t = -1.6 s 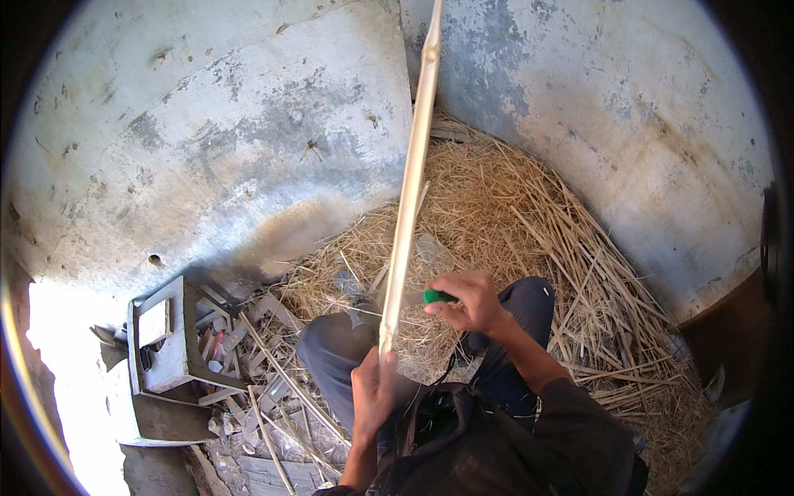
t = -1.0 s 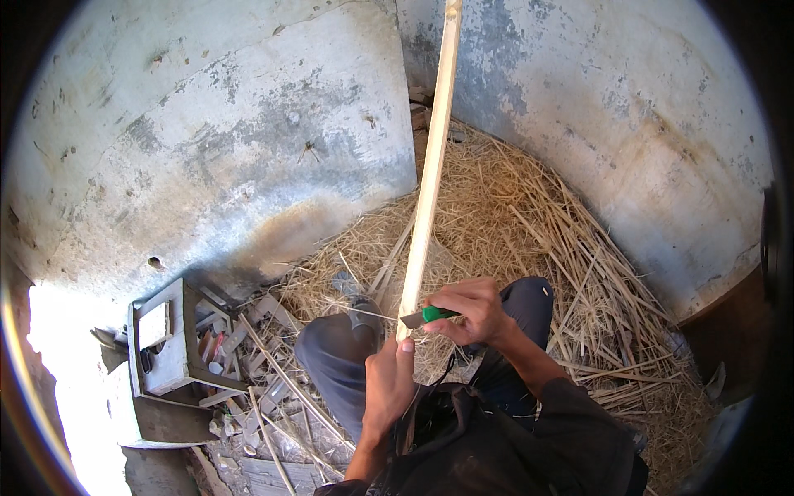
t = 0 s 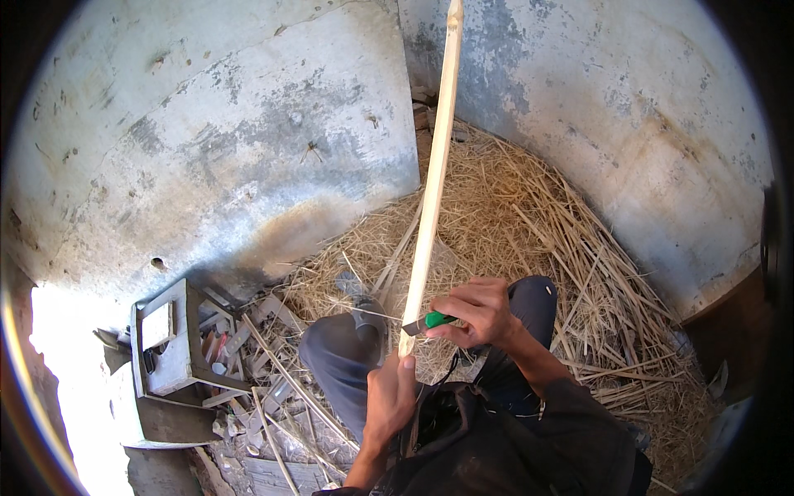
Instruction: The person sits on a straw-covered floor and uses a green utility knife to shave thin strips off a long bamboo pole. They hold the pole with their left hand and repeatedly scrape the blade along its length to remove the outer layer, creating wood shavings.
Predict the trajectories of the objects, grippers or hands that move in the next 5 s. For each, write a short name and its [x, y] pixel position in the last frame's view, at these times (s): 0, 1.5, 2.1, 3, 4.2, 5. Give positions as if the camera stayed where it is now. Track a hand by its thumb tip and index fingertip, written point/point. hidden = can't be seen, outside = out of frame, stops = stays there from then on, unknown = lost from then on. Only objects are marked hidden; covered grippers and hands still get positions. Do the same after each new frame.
long split bamboo pole: [432, 198] [443, 251] [412, 257] [431, 183] [469, 207] [432, 194]
green utility knife: [435, 320] [478, 227] [536, 178] [435, 316] [487, 240] [437, 324]
left hand: [404, 356]/[413, 358] [381, 441]/[389, 444] [362, 436]/[362, 448] [405, 342]/[412, 355] [411, 380]/[413, 389] [407, 356]/[419, 357]
right hand: [427, 331]/[438, 306] [469, 230]/[476, 221] [534, 183]/[523, 188] [427, 328]/[432, 306] [469, 256]/[474, 242] [428, 338]/[442, 312]

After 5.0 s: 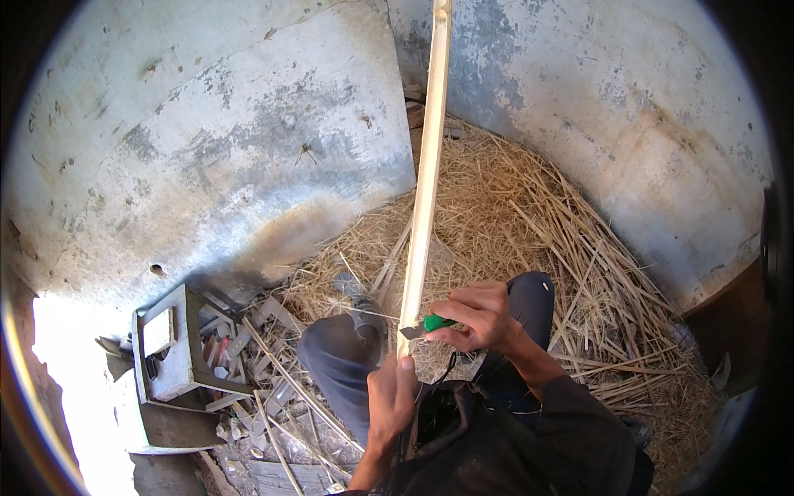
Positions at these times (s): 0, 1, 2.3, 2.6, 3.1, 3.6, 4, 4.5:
long split bamboo pole: [426, 192] [439, 202] [449, 250] [439, 245] [446, 210] [441, 189] [443, 187] [401, 184]
green utility knife: [433, 324] [455, 273] [488, 204] [488, 214] [476, 220] [456, 237] [462, 231] [418, 289]
left hand: [404, 356]/[416, 357] [409, 375]/[415, 391] [384, 432]/[389, 445] [383, 420]/[382, 432] [392, 381]/[389, 386] [406, 336]/[406, 345] [412, 338]/[413, 340] [399, 316]/[397, 322]
right hand: [424, 337]/[438, 311] [447, 283]/[459, 267] [482, 204]/[483, 203] [472, 221]/[466, 221] [445, 229]/[441, 227] [432, 244]/[432, 240] [435, 237]/[426, 233] [409, 300]/[413, 282]

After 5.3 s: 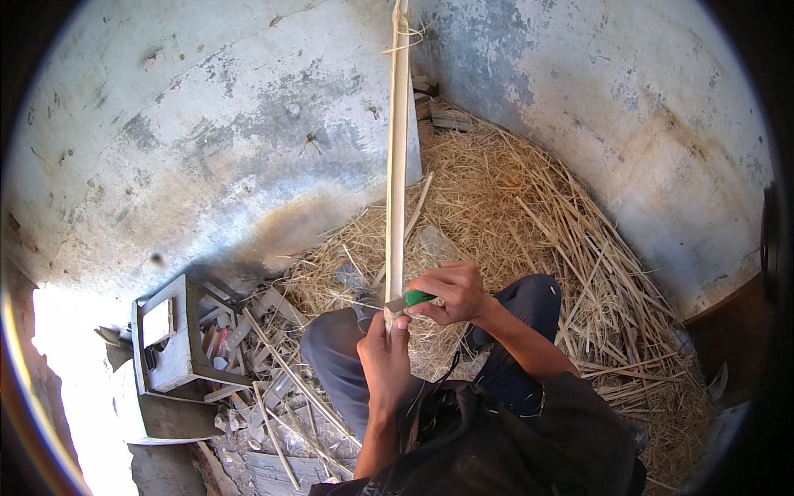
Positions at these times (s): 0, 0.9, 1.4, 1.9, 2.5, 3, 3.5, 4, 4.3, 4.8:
long split bamboo pole: [396, 174] [406, 186] [403, 192] [417, 203] [413, 201] [395, 174] [387, 169] [392, 170] stops
green utility knife: [414, 298] [424, 286] [420, 291] [440, 257] [429, 279] [412, 309] stops
left hand: [401, 315]/[404, 317] [402, 339]/[403, 344] [398, 349]/[400, 357] [400, 369]/[400, 373] [397, 366]/[406, 370] [412, 336]/[405, 321] [414, 326]/[407, 320] [406, 327]/[402, 319] [401, 330]/[400, 320] [397, 335]/[397, 325]
right hand: [406, 312]/[416, 291] [413, 298]/[425, 279] [411, 304]/[423, 282] [432, 264]/[440, 252] [424, 290]/[421, 270] [404, 327]/[408, 301] [400, 329]/[405, 306] [403, 329]/[411, 302] stops

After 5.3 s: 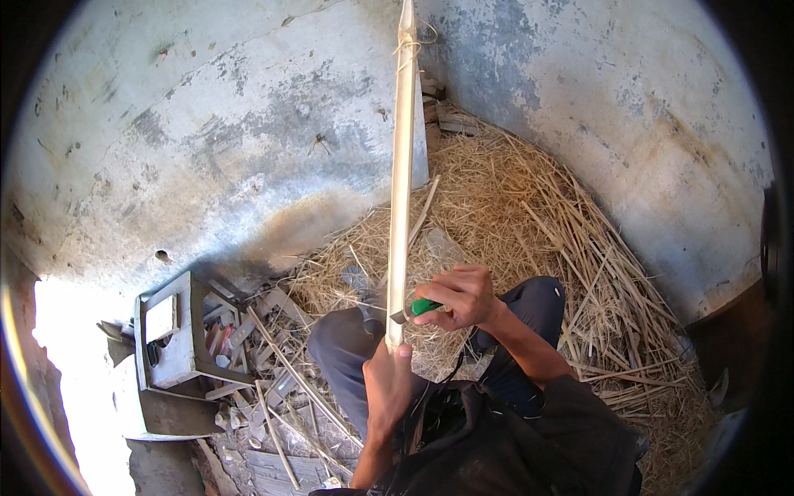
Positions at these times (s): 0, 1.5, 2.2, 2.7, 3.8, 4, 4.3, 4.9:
long split bamboo pole: [401, 184] [428, 218] [443, 251] [405, 218] [398, 172] [399, 173] [403, 172] [410, 176]
green utility knife: [422, 306] [459, 236] [487, 208] [461, 232] [412, 326] [412, 325] [416, 321] [419, 320]
left hand: [402, 341]/[403, 336] [401, 397]/[398, 396] [398, 428]/[397, 430] [392, 390]/[397, 401] [410, 337]/[419, 334] [407, 335]/[413, 331] [409, 336]/[414, 332] [401, 337]/[413, 341]
right hand: [411, 323]/[425, 298] [450, 244]/[454, 233] [479, 208]/[476, 207] [465, 235]/[446, 243] [410, 338]/[408, 315] [412, 335]/[410, 313] [413, 333]/[415, 308] [413, 332]/[417, 306]

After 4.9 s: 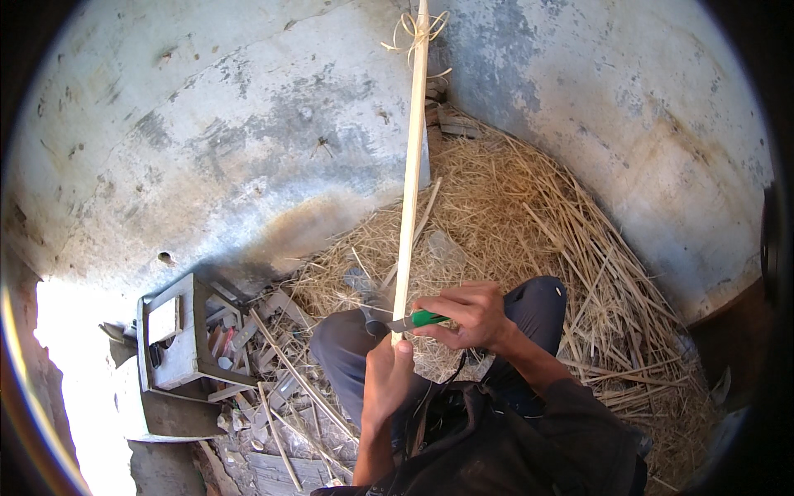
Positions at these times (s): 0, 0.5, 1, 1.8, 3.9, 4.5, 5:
long split bamboo pole: [412, 177] [433, 198] [441, 217] [418, 233] [408, 194] [407, 206] [437, 229]
green utility knife: [422, 319] [454, 264] [473, 223] [468, 206] [425, 303] [427, 297] [471, 228]
left hand: [403, 336]/[416, 340] [409, 361]/[412, 379] [407, 382]/[411, 394] [402, 388]/[400, 389] [396, 359]/[401, 357] [394, 378]/[396, 374] [399, 403]/[399, 410]
right hand: [416, 331]/[419, 305] [441, 273]/[450, 254] [460, 229]/[466, 216] [461, 209]/[448, 215] [414, 314]/[427, 294] [415, 310]/[429, 292] [460, 232]/[465, 230]

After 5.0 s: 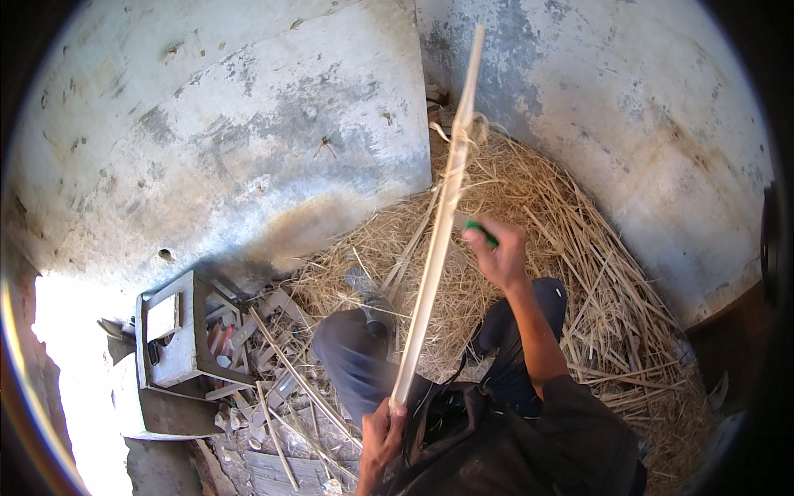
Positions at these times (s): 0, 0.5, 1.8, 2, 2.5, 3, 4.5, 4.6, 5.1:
long split bamboo pole: [442, 229] [434, 227] [418, 188] [419, 188] [425, 195] [437, 211] [421, 239] [411, 222] [424, 187]
green utility knife: [476, 229] [481, 245] [432, 317] [432, 317] [437, 308] [454, 278] [461, 235] [449, 257] [430, 306]
left hand: [401, 402]/[401, 409] [398, 392]/[402, 404] [407, 343]/[421, 353] [409, 346]/[422, 349] [408, 353]/[418, 360] [405, 376]/[412, 391] [388, 390]/[397, 402] [386, 376]/[393, 385] [407, 330]/[410, 340]
right hand: [465, 233]/[469, 231] [472, 247]/[467, 247] [421, 331]/[431, 309] [422, 330]/[433, 308] [428, 319]/[439, 298] [439, 291]/[449, 273] [459, 227]/[443, 226] [443, 255]/[441, 228] [422, 317]/[428, 301]

